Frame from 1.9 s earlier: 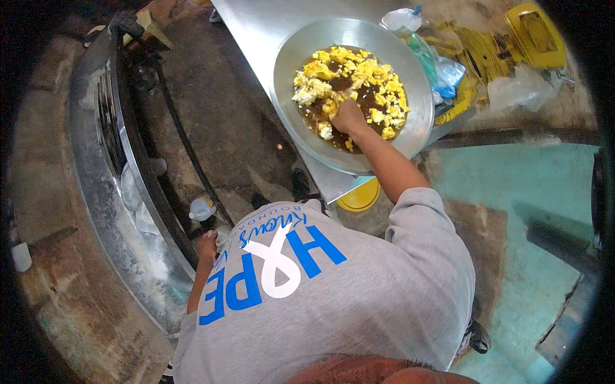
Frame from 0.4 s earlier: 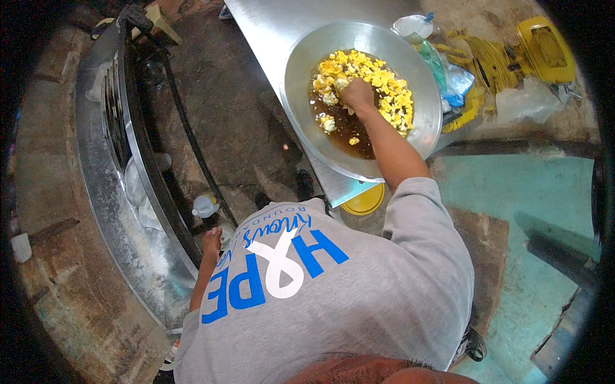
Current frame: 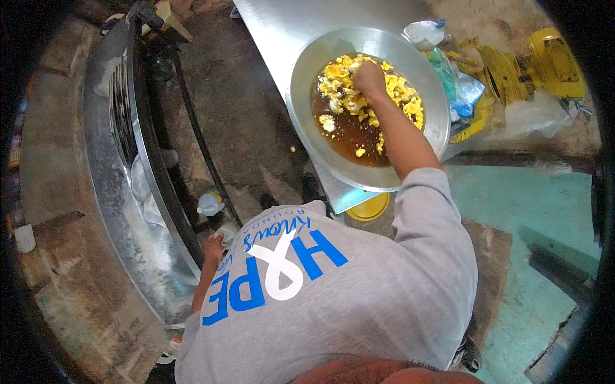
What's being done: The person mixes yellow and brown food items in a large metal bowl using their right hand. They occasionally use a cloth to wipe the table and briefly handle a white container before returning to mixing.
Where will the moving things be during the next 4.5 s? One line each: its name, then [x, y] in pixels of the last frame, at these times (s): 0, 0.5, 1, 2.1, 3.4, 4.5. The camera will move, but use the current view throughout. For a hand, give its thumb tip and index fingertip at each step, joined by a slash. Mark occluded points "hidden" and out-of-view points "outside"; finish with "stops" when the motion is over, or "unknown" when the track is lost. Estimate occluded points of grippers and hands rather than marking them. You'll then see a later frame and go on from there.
yellow food chunks: [369, 96] [367, 95] [364, 107] [369, 109] [366, 110] [374, 108]
left hand: [223, 235]/[222, 234] [223, 235]/[224, 235] [222, 236]/[223, 238] [245, 115]/[235, 110] [231, 179]/[227, 176] [217, 213]/[219, 213]
right hand: [359, 74]/[361, 74] [349, 75]/[352, 75] [354, 83]/[357, 78] [363, 119]/[367, 119] [381, 96]/[386, 89] [386, 117]/[389, 117]

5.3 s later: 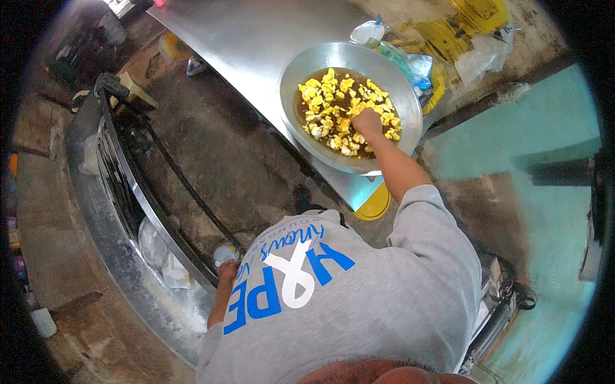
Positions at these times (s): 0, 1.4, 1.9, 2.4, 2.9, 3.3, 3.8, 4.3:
left hand: [239, 263]/[237, 262] [225, 224]/[223, 224] [224, 230]/[223, 231] [216, 223]/[217, 225] [218, 231]/[218, 233] [223, 237]/[223, 237] [219, 233]/[219, 234] [224, 237]/[223, 238]
right hand: [357, 116]/[363, 116] [353, 105]/[355, 109] [350, 132]/[355, 132] [354, 108]/[358, 111] [336, 103]/[342, 104] [346, 87]/[351, 88] [339, 94]/[345, 95] [338, 92]/[342, 90]

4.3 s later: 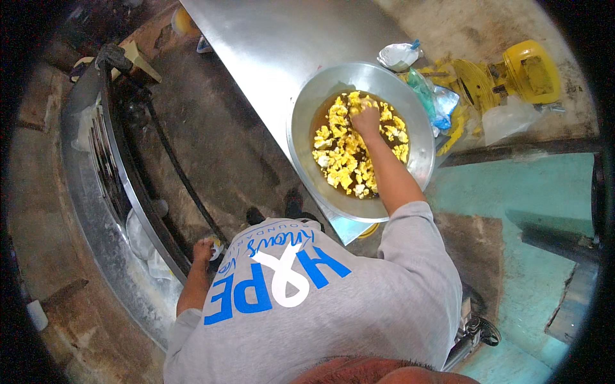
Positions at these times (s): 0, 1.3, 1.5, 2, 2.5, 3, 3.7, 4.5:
right hand: [353, 115]/[358, 113] [345, 148]/[350, 147] [359, 148]/[362, 148] [363, 161]/[367, 159] [364, 135]/[369, 138] [350, 125]/[356, 125] [351, 141]/[356, 141] [373, 131]/[376, 131]

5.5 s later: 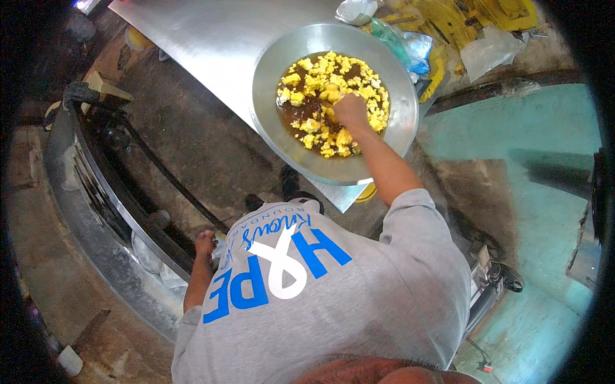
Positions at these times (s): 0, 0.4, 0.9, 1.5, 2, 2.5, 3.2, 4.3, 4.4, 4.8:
right hand: [338, 105]/[345, 106] [351, 97]/[357, 96] [351, 110]/[357, 110] [340, 112]/[343, 113] [324, 113]/[326, 112] [307, 114]/[310, 113] [311, 106]/[313, 108] [307, 99]/[312, 102] [298, 116]/[303, 115] [323, 118]/[327, 116]

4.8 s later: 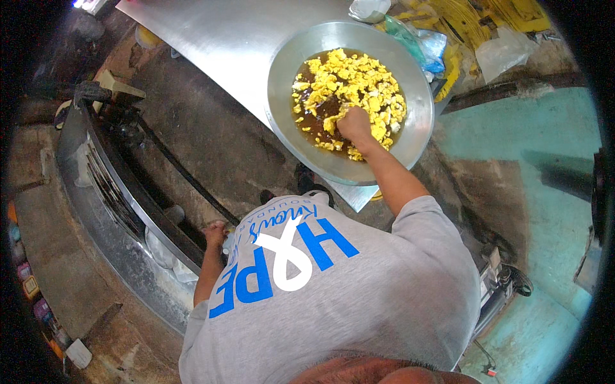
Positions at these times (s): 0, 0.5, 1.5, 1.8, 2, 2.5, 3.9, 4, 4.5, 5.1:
left hand: [224, 225]/[224, 225] [224, 227]/[225, 229] [229, 225]/[229, 227] [229, 224]/[230, 225] [228, 222]/[229, 223] [230, 224]/[231, 226] [234, 227]/[234, 229] [232, 226]/[233, 228] [229, 202]/[230, 204] [244, 78]/[241, 73]
right hand: [343, 120]/[347, 118] [347, 114]/[349, 116] [351, 116]/[355, 115] [374, 128]/[380, 126] [369, 120]/[372, 122] [369, 140]/[373, 139] [361, 121]/[366, 121] [366, 105]/[371, 106] [367, 100]/[371, 97] [370, 121]/[376, 123]

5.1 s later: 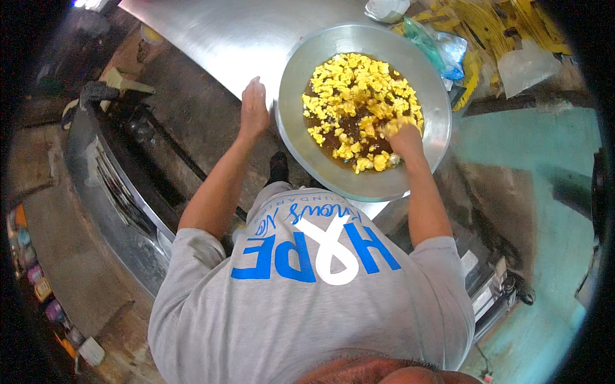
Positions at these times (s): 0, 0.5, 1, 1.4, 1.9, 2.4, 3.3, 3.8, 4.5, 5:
large metal bowl: [363, 112] [367, 117] [365, 113] [352, 106] [354, 104] [357, 103] [356, 98] stops
yellow food chunks: [360, 108] [367, 111] [360, 106] [348, 94] [353, 97] [351, 98] stops
left hand: [262, 88]/[258, 80] [296, 87]/[275, 62] [292, 85]/[281, 59] [283, 78]/[275, 53] [287, 74]/[281, 52] [288, 73]/[282, 50] [283, 72]/[275, 49] [286, 72]/[282, 51] [277, 70]/[262, 45] [287, 90]/[289, 59]
right hand: [390, 134]/[395, 135] [365, 140]/[371, 143] [369, 134]/[372, 139] [326, 94]/[334, 96] [387, 86]/[395, 89] [365, 98]/[370, 101] [361, 96]/[365, 102] [357, 94]/[360, 98] [357, 115]/[364, 119] [344, 135]/[352, 138]

